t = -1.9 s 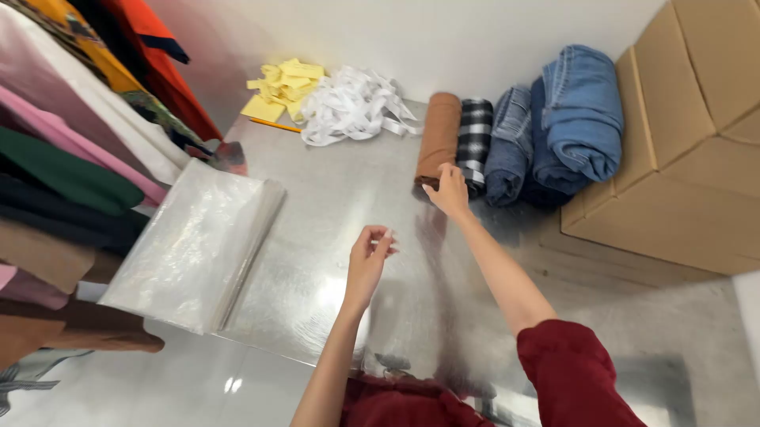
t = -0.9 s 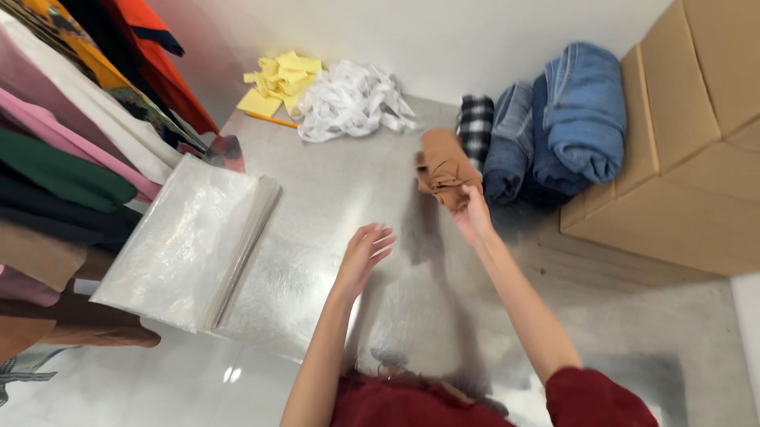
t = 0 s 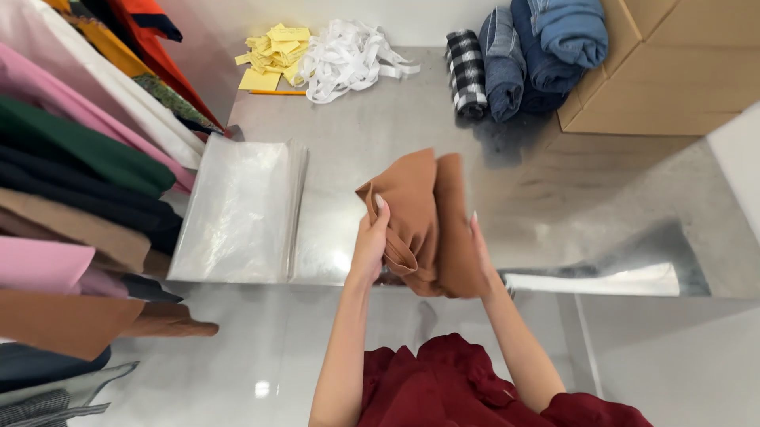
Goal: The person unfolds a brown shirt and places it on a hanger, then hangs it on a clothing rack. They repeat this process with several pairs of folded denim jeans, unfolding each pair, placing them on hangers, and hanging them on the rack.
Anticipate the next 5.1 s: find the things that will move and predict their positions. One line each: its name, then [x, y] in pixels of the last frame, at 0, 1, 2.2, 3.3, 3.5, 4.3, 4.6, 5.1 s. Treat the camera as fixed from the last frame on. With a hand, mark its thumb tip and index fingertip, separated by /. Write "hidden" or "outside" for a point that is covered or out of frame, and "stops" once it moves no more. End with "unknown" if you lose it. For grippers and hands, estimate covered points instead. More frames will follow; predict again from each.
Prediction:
brown t-shirt: [422, 223] [462, 406] outside outside outside outside outside outside
left hand: [390, 186]/[394, 193] [338, 404]/[334, 385] outside outside outside outside outside outside
right hand: [443, 214]/[445, 218] [610, 366]/[560, 349] outside outside outside outside outside outside

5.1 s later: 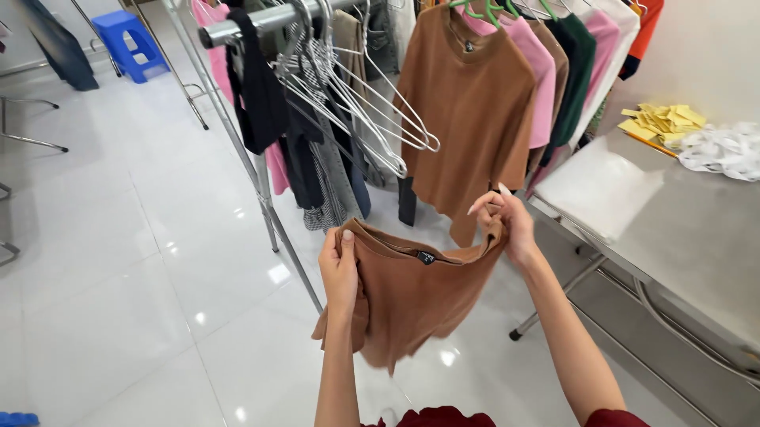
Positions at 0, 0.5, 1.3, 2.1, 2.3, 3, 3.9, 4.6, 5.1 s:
brown t-shirt: [410, 294] [390, 265] [388, 244] [475, 341] [466, 332] [431, 295] [470, 294] [492, 268] [469, 156]
silver wire hanger: [382, 104] [371, 90] [374, 92] [589, 237] [612, 237] [560, 245] [543, 275] [504, 196] [467, 76]
left hand: [346, 230]/[357, 241] [349, 222]/[357, 235] [365, 207]/[375, 225] [517, 289]/[499, 297] [504, 285]/[502, 295] [467, 250]/[472, 263] [432, 234]/[438, 240] [470, 205]/[471, 198] [462, 134]/[467, 127]
right hand: [505, 196]/[471, 205] [415, 142]/[415, 160] [455, 155]/[449, 180] [667, 259]/[623, 241] [661, 260]/[630, 262] [601, 259]/[565, 278] [546, 279]/[556, 305] [514, 214]/[510, 205] [478, 99]/[470, 85]

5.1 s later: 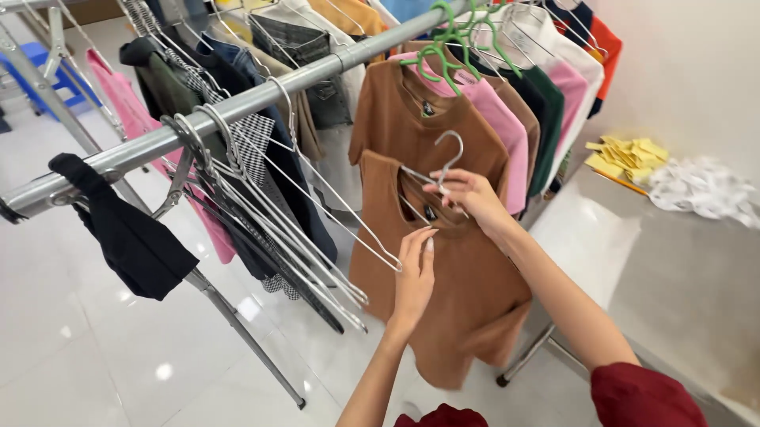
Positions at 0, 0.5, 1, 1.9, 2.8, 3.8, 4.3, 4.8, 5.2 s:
brown t-shirt: [442, 279] [415, 177] [409, 182] [418, 183] [405, 181] stops
silver wire hanger: [430, 190] [421, 72] [418, 73] [419, 84] hidden hidden hidden hidden hidden
light blue jeans: outside outside outside outside outside outside outside outside [745, 344]
left hand: [430, 243]/[436, 231] [421, 195]/[426, 186] [414, 188]/[417, 180] [451, 260]/[457, 255] [754, 313]/[755, 311] outside outside outside outside/[711, 324]
right hand: [445, 195]/[433, 174] [425, 81]/[428, 65] [433, 136]/[436, 107] [560, 290]/[558, 276] outside outside outside outside outside

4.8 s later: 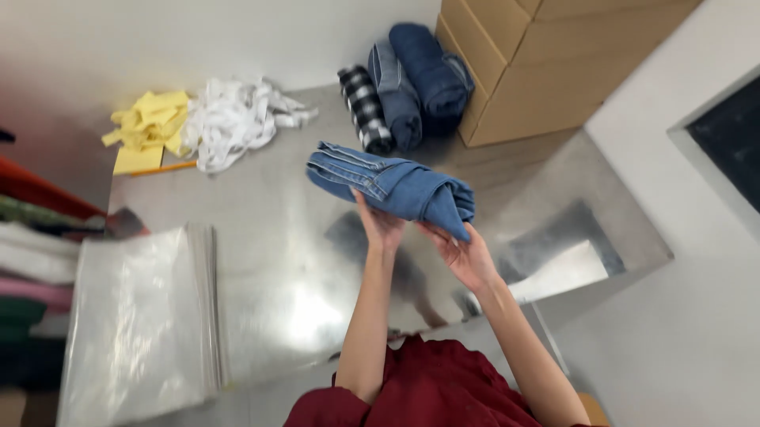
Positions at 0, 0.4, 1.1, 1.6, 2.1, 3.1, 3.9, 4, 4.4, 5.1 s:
light blue jeans: [392, 187] [326, 330] outside outside outside outside outside outside outside outside
left hand: [351, 181]/[380, 177] [314, 347]/[298, 328] outside outside outside unknown
right hand: [450, 219]/[434, 216] [396, 399]/[401, 314] outside outside outside outside outside outside outside outside

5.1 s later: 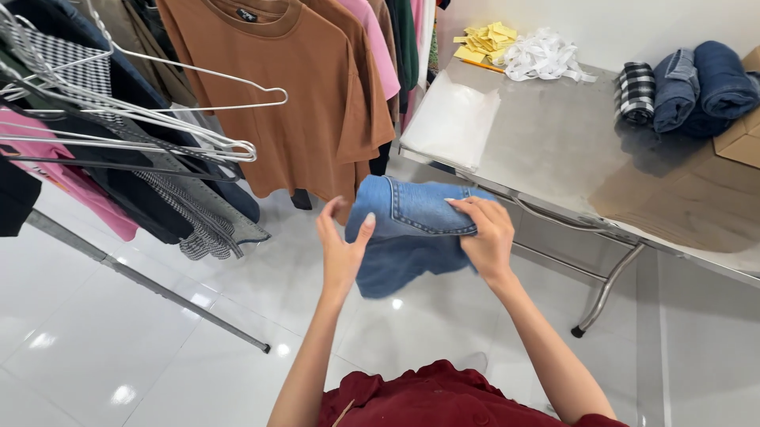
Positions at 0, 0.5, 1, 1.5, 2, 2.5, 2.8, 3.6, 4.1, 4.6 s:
light blue jeans: [413, 231] [407, 243] [399, 227] [386, 259] [383, 261] [375, 216] [370, 224] [384, 241] [347, 246] [317, 260]
left hand: [375, 215]/[342, 198] [382, 217]/[365, 198] [412, 234]/[395, 202] [398, 206]/[379, 176] [379, 201]/[356, 189] [382, 229]/[381, 214] [364, 202]/[343, 187] [338, 192]/[336, 186] [248, 221]/[245, 217] [209, 223]/[208, 219]
right hand: [463, 216]/[451, 206] [448, 222]/[431, 195] [402, 246]/[420, 186] [414, 217]/[419, 198] [411, 204]/[403, 201] [401, 211]/[405, 205] [400, 197]/[395, 189] [426, 192]/[412, 185] [443, 172]/[444, 163] [396, 180]/[394, 171]

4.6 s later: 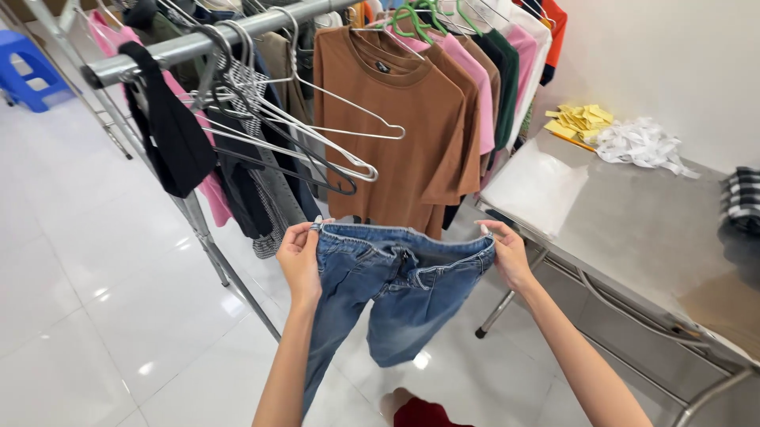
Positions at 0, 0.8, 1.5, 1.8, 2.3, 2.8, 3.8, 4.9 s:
light blue jeans: [394, 285] [337, 221] [376, 243] [434, 298] [475, 351] [463, 319] [463, 311] [486, 326]
silver wire hanger: [311, 107] [302, 102] [381, 138] [426, 216] [477, 260] [500, 258] [522, 263] [528, 270]
left hand: [318, 227]/[318, 223] [285, 177]/[283, 177] [318, 197]/[311, 196] [370, 226]/[331, 210] [413, 233]/[385, 211] [399, 219]/[405, 215] [411, 249]/[422, 246] [417, 258]/[434, 260]
right hand: [482, 229]/[479, 221] [393, 123]/[388, 149] [486, 186]/[479, 211] [545, 261]/[539, 294] [574, 343]/[598, 370] [575, 328]/[569, 331] [591, 289]/[593, 287] [610, 303]/[605, 297]

